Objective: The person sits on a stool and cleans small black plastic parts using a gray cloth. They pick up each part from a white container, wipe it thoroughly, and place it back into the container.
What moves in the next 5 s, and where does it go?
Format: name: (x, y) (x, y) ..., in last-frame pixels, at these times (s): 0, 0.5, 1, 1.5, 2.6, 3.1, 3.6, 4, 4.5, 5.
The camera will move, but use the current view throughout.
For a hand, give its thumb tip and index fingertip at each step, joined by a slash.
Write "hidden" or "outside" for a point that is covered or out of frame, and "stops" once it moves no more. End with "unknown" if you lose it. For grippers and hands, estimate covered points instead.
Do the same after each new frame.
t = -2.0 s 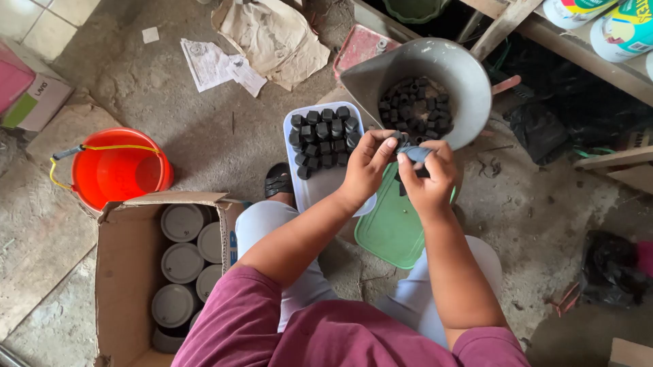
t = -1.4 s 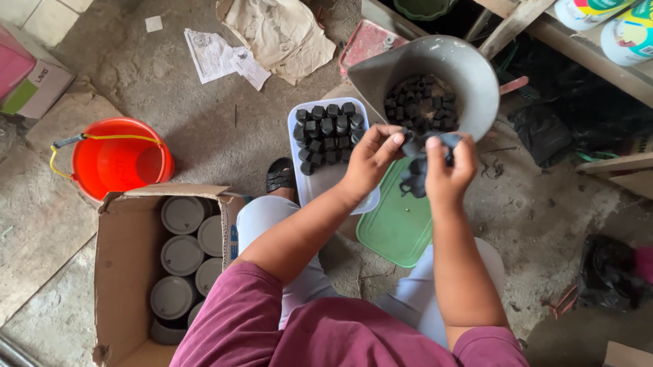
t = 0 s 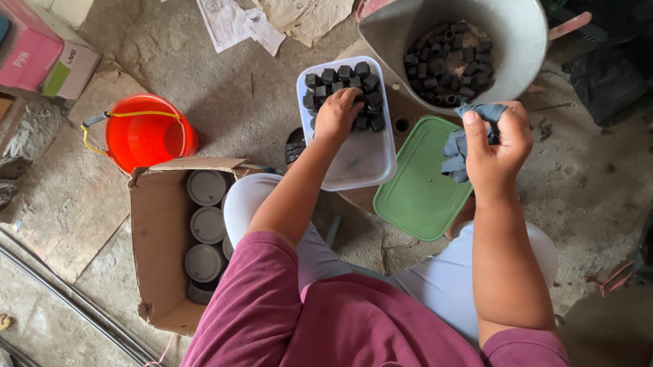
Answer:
gray cloth: (465, 141) (470, 139) (473, 141) (472, 142) (472, 144) (477, 144) (473, 145) (474, 142) (477, 144) (489, 143)
black hexagonal plastic part: (359, 99) (358, 100) (336, 106) (336, 106) hidden hidden hidden hidden hidden hidden
left hand: (360, 107)/(359, 94) (357, 110)/(357, 92) (318, 134)/(304, 122) (314, 127)/(309, 125) (335, 107)/(328, 93) (330, 134)/(329, 130) (318, 117)/(319, 119) (347, 102)/(330, 71) (359, 95)/(340, 64) (294, 88)/(276, 73)
right hand: (470, 115)/(475, 117) (473, 114)/(477, 116) (481, 111)/(487, 112) (481, 114)/(487, 115) (483, 115)/(489, 116) (485, 114)/(491, 114) (485, 116)/(488, 116) (485, 112)/(491, 114) (483, 117)/(488, 118) (504, 113)/(508, 112)

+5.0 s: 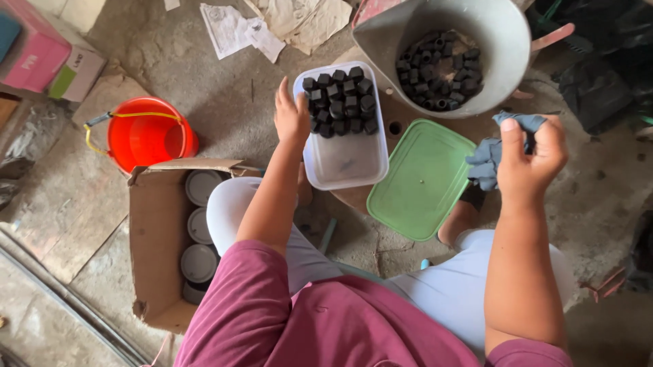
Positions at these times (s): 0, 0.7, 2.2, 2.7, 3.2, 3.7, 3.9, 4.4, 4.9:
gray cloth: (491, 153) (495, 158) (408, 168) (416, 129) (439, 136) (422, 145) (424, 137) (416, 137) (409, 153)
small dark plastic part: hidden hidden (414, 113) (404, 104) (413, 118) (413, 117) (411, 110) (401, 110) (403, 123)
left hand: (302, 96)/(285, 80) (403, 95)/(403, 92) (423, 132)/(418, 101) (408, 119)/(405, 102) (408, 131)/(415, 110) (410, 131)/(403, 108) (414, 128)/(406, 105) (405, 123)/(400, 105) (417, 139)/(408, 113)
right hand: (506, 123)/(510, 123) (500, 114)/(513, 120) (434, 119)/(429, 123) (405, 131)/(412, 137) (458, 103)/(459, 99) (414, 121)/(423, 106) (421, 109)/(432, 103) (418, 120)/(416, 129) (425, 122)/(414, 104)

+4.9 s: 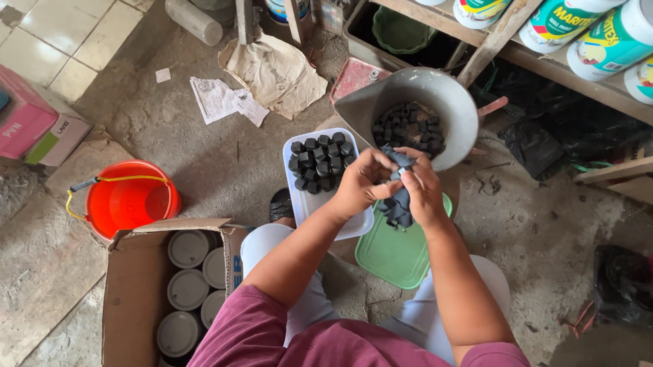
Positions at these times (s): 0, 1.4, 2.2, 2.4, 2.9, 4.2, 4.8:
gray cloth: (398, 198) (375, 206) (367, 208) (367, 210) (366, 200) (370, 199) (381, 209)
small dark plastic part: (389, 173) (377, 165) (367, 169) (366, 173) (362, 171) (368, 168) (382, 170)
left hand: (402, 186)/(392, 165) (371, 168)/(374, 158) (374, 175)/(372, 163) (379, 178)/(375, 168) (358, 165)/(356, 176) (362, 166)/(366, 166) (385, 179)/(384, 160)
right hand: (409, 171)/(398, 157) (373, 170)/(372, 173) (381, 167)/(375, 176) (382, 169)/(376, 177) (356, 178)/(361, 177) (361, 173)/(368, 169) (396, 163)/(388, 170)

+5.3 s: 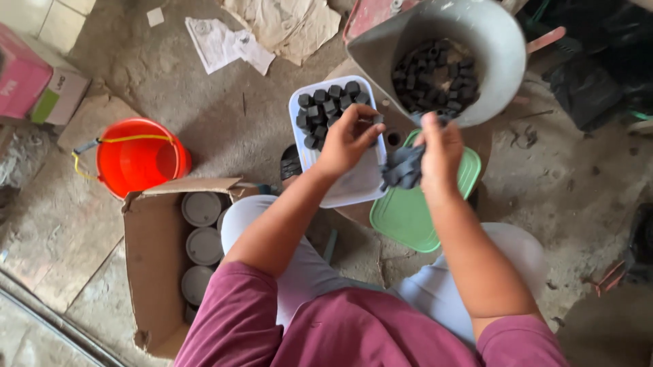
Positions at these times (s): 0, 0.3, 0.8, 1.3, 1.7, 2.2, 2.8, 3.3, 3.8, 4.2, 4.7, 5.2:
gray cloth: (404, 166) (436, 157) (466, 154) (521, 151) (524, 160) (505, 156) (406, 164) (398, 179) (391, 167) (399, 163) (394, 154) (390, 170)
small dark plastic part: (375, 119) (369, 169) (371, 176) (374, 184) stops
black threaded plastic part: hidden hidden hidden hidden hidden (425, 71) (389, 115) (391, 124) (392, 115) (398, 119) stops
left hand: (382, 128)/(375, 116) (376, 183)/(376, 170) (363, 183)/(368, 173) (381, 128)/(381, 119) (438, 109)/(437, 96) (429, 85)/(422, 74) (380, 123)/(380, 114) (393, 132)/(388, 116) (383, 118)/(384, 108) (403, 140)/(387, 90) (392, 114)/(386, 118) (404, 127)/(399, 101)
right hand: (430, 114)/(430, 130) (479, 105)/(475, 123) (520, 110)/(512, 113) (595, 131)/(579, 130) (589, 127)/(583, 136) (557, 110)/(549, 122) (402, 126)/(405, 110) (405, 130)/(406, 140) (382, 134)/(384, 125) (417, 119)/(416, 128) (375, 138)/(385, 133) (421, 115)/(415, 128)

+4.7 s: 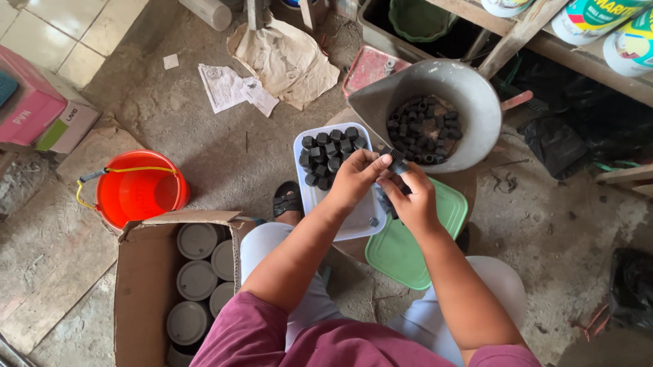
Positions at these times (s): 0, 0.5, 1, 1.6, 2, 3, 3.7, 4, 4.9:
gray cloth: (393, 194) (388, 208) (392, 194) (401, 185) (402, 177) (413, 180) (413, 179) (412, 176) (412, 186)
black threaded plastic part: (392, 159) (396, 159) (393, 157) (394, 155) (393, 153) (408, 162) (411, 159) (409, 160) (397, 163)
left hand: (390, 158)/(385, 161) (402, 170)/(397, 147) (386, 152)/(382, 155) (394, 165)/(388, 149) (395, 162)/(391, 150) (405, 170)/(402, 146) (410, 165)/(410, 160) (416, 167)/(411, 162) (408, 178)/(396, 147)
right hand: (375, 179)/(384, 175) (416, 160)/(411, 171) (387, 171)/(391, 168) (391, 171)/(402, 161) (390, 171)/(397, 163) (416, 160)/(416, 161) (417, 158)/(415, 157) (415, 159)/(416, 148) (407, 167)/(412, 164)

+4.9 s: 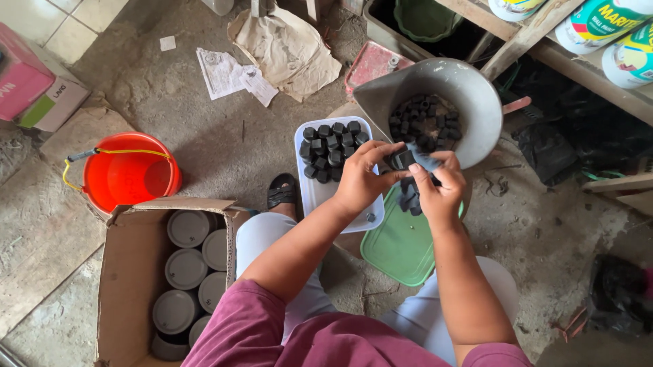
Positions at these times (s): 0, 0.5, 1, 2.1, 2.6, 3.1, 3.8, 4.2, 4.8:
gray cloth: (414, 183) (411, 172) (421, 182) (393, 174) (426, 186) (420, 185) (400, 201) (420, 191) (415, 185)
black threaded plastic part: (401, 160) (399, 161) (399, 157) (378, 163) (406, 167) (398, 174) (404, 164) (402, 160) (397, 166)
left hand: (411, 176)/(401, 143) (404, 172)/(401, 146) (410, 175)/(398, 152) (389, 172)/(379, 155) (406, 178)/(406, 155) (405, 185)/(406, 165) (403, 175)/(402, 152) (410, 177)/(404, 150) (394, 180)/(394, 147)
right hand: (411, 165)/(416, 162) (395, 167)/(405, 149) (407, 175)/(420, 170) (380, 179)/(391, 174) (439, 165)/(436, 179) (425, 164)/(429, 178) (424, 174)/(413, 179) (454, 166)/(443, 166) (398, 176)/(410, 153)

